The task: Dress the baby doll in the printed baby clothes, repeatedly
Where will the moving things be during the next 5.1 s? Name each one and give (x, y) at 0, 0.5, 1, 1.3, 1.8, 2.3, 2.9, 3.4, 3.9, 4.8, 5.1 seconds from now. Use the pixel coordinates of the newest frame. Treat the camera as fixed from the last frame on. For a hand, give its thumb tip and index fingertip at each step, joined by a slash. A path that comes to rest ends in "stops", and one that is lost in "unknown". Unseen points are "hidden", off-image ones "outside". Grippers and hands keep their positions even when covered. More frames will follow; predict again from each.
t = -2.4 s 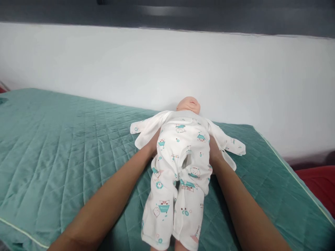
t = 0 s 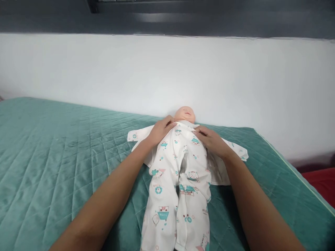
white printed baby pants: (180, 178) (183, 171) (184, 169) (183, 172) (182, 171) (184, 179) (182, 183) (182, 194) (183, 183) (185, 200) (183, 188)
left hand: (176, 123)/(172, 126) (171, 120)/(168, 122) (172, 121)/(169, 123) (172, 123)/(175, 122) (164, 134)/(169, 126) (159, 215)/(167, 202) outside outside outside outside outside/(157, 249)
right hand: (193, 131)/(196, 137) (191, 123)/(192, 128) (192, 121)/(194, 127) (195, 125)/(191, 124) (203, 137)/(198, 130) (183, 221)/(176, 212) (176, 243)/(171, 242) outside outside/(204, 241) outside outside

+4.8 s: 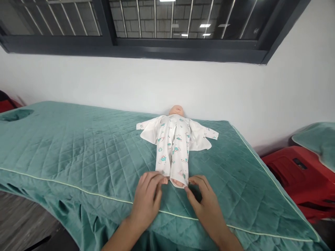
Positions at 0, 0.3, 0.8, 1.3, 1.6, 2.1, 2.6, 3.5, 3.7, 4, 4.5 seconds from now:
white printed baby shirt: (198, 135) (198, 135) (198, 135) (198, 135) (198, 135) (198, 135) (198, 135) (198, 135) (197, 134) (197, 134) (175, 126)
left hand: (159, 184)/(166, 178) (157, 177)/(159, 172) (150, 178)/(152, 178) (154, 153)/(157, 144) (165, 148)/(168, 141) (168, 146)/(170, 140) (159, 148)/(166, 145) (147, 137)/(144, 139) (145, 134)/(144, 138) (161, 130)/(161, 134) (170, 138)/(169, 143)
right hand: (188, 187)/(186, 181) (173, 179)/(165, 172) (171, 176)/(165, 179) (190, 152)/(186, 145) (183, 151)/(179, 144) (184, 150)/(183, 150) (192, 154)/(188, 154) (205, 143)/(211, 146) (206, 144)/(208, 150) (206, 144)/(209, 150) (179, 138)/(176, 137)

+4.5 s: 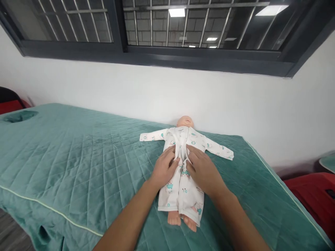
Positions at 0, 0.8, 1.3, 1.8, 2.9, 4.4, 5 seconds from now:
white printed baby shirt: (184, 142) (183, 145) (184, 147) (185, 147) stops
left hand: (178, 158)/(176, 163) (170, 127)/(172, 129) (183, 126)/(184, 126) (183, 123)/(183, 124) (186, 125)/(186, 129) (181, 128)/(189, 128) (182, 127)/(188, 127)
right hand: (190, 159)/(186, 156) (187, 128)/(192, 132) (191, 129)/(190, 131) (191, 129)/(189, 131) (185, 130)/(185, 128) (184, 131)/(187, 129) (184, 131)/(184, 128)

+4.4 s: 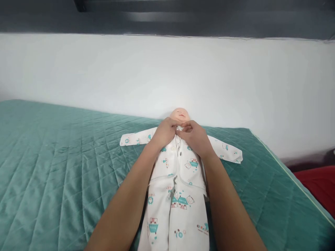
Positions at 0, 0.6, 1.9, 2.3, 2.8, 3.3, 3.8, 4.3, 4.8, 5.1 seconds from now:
left hand: (174, 126)/(185, 125) (175, 125)/(183, 124) (173, 137)/(175, 139) (177, 133)/(180, 136) (179, 137)/(182, 139) (178, 138)/(183, 132) (178, 137)/(183, 132) (176, 136)/(179, 136) (179, 154)/(177, 159) (182, 157)/(178, 158)
right hand: (177, 131)/(182, 127) (178, 131)/(178, 126) (183, 142)/(184, 142) (187, 139)/(187, 141) (186, 140)/(184, 137) (181, 142)/(182, 138) (179, 147)/(180, 138) (181, 147)/(182, 139) (186, 156)/(199, 165) (179, 153)/(186, 161)

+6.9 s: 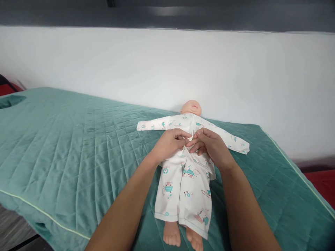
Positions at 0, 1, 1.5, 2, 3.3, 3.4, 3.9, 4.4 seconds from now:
left hand: (188, 141)/(193, 139) (185, 140)/(189, 133) (186, 141)/(190, 133) (178, 131)/(181, 128) (175, 135)/(179, 130) (175, 145)/(179, 140) (158, 202)/(164, 194) (154, 222)/(155, 225)
right hand: (195, 130)/(195, 137) (193, 131)/(194, 138) (192, 135)/(190, 138) (207, 125)/(203, 125) (199, 135)/(199, 125) (196, 145)/(199, 131) (193, 228)/(190, 205) (181, 226)/(175, 226)

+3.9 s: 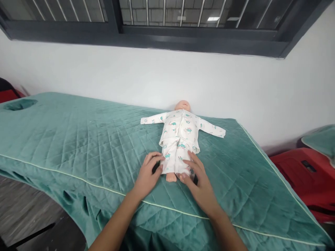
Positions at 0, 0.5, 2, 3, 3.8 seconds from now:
left hand: (162, 163)/(166, 159) (160, 173)/(161, 174) (169, 165)/(171, 161) (161, 141)/(163, 141) (159, 145)/(163, 144)
right hand: (184, 172)/(182, 161) (178, 172)/(174, 173) (197, 182)/(196, 177) (185, 136)/(183, 138) (184, 140)/(180, 139)

